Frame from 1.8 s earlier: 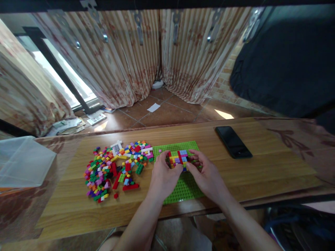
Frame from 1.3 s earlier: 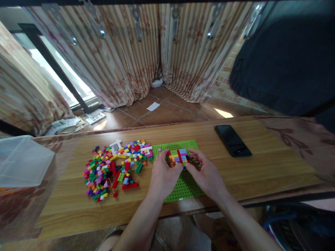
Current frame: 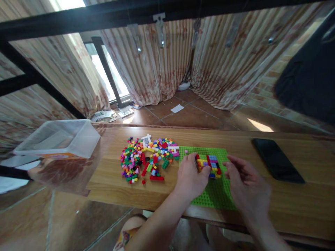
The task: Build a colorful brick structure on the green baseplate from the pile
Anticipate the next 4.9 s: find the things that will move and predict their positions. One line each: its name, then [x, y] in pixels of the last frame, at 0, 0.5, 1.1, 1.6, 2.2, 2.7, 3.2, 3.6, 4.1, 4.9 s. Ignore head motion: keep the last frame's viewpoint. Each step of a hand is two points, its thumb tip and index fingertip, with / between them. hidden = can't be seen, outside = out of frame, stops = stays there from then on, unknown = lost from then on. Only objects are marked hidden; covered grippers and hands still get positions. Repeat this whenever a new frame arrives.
small yellow brick: hidden hidden hidden [173, 163] [221, 168] [216, 169] [215, 169] [214, 169] [215, 169] [217, 169]
left hand: [208, 167]/[199, 154] [161, 140]/[161, 139] [153, 142]/[153, 140] [164, 145]/[164, 143] [191, 153]/[190, 152] [195, 157]/[196, 158] [195, 159]/[196, 160] [199, 163]/[199, 162] [205, 164]/[199, 156] [211, 169]/[205, 153]
right hand: [227, 163]/[226, 158] [181, 178]/[174, 176] [171, 162]/[167, 162] [178, 168]/[171, 166] [224, 169]/[220, 167] [220, 172]/[216, 172] [219, 170]/[215, 172] [218, 170]/[213, 171] [220, 172]/[214, 169] [222, 173]/[215, 169]

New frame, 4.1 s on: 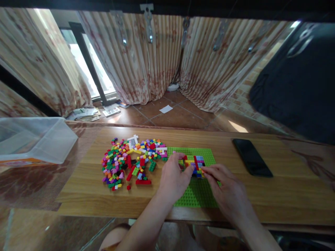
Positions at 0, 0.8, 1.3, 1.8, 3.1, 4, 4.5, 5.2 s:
small yellow brick: [201, 169] [203, 170] [200, 171] [201, 171] [204, 177] stops
left hand: [192, 166]/[186, 157] [198, 170]/[192, 154] [194, 170]/[191, 155] [193, 169]/[190, 155] [188, 166]/[187, 155] [180, 161]/[187, 155] [174, 158]/[181, 153] [171, 156]/[176, 154]

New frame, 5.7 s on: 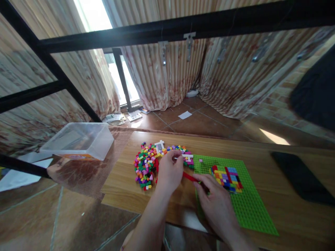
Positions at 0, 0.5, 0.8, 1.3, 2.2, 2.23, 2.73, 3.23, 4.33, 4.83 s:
long red brick: [191, 178] [217, 178] [232, 184] [226, 186] [228, 186] stops
left hand: [182, 157]/[185, 155] [208, 171]/[207, 180] [214, 180]/[214, 187] [217, 183]/[215, 189] [224, 182]/[218, 185] [224, 183]/[218, 185] [223, 181]/[217, 183] [224, 180]/[215, 179] [214, 167]/[222, 168] [210, 166]/[217, 166]
right hand: [197, 182]/[191, 178] [228, 184]/[223, 181] [243, 187]/[238, 187] [238, 188]/[233, 188] [237, 188]/[230, 191] [237, 188]/[230, 191] [256, 180]/[248, 176] [236, 181]/[233, 173] [197, 192]/[192, 185] unknown

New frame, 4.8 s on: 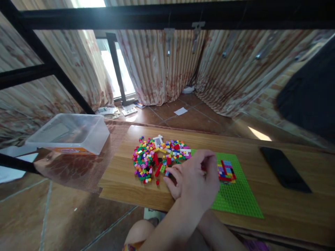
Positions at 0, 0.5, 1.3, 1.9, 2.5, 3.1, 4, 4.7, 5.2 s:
small light blue brick: hidden hidden [250, 177] [236, 181] [233, 179] [233, 179] [232, 178] hidden hidden
left hand: [212, 158]/[218, 159] [197, 148]/[200, 149] [216, 158]/[217, 160] [217, 165]/[220, 166] [216, 166]/[219, 169] [215, 167]/[218, 169] [209, 162]/[210, 158] [210, 163]/[208, 160] [205, 155]/[209, 152]

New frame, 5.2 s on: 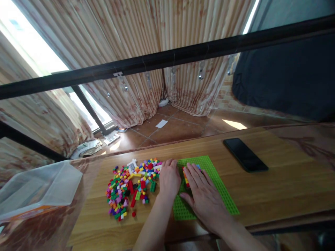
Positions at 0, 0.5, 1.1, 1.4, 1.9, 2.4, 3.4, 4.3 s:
left hand: [175, 167]/[179, 163] [169, 170]/[173, 172] [157, 181]/[161, 176] [152, 181]/[154, 174] [136, 175]/[140, 173] [147, 170]/[151, 168] [135, 168]/[135, 160] [177, 166]/[178, 165]
right hand: [183, 191]/[184, 169] [184, 192]/[183, 170] [181, 186]/[183, 171] [182, 184]/[184, 172] [184, 182]/[184, 172] [184, 180]/[184, 172] [185, 180]/[184, 174] [203, 161]/[198, 160]

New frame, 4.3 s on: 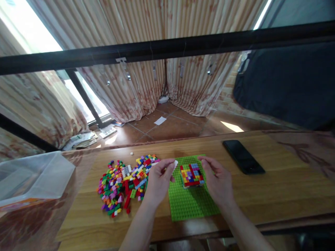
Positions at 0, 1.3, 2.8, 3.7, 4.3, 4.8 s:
long white brick: [174, 165] [187, 164] [189, 165] stops
left hand: [177, 164]/[177, 163] [184, 162]/[187, 165] [185, 164]/[187, 168] [187, 164]/[187, 166] [186, 165]/[188, 167] [185, 167]/[191, 169]
right hand: [203, 161]/[198, 159] [194, 163]/[189, 164] [194, 162]/[192, 165] [195, 162]/[192, 166] [192, 161]/[189, 165] [192, 163]/[190, 165]

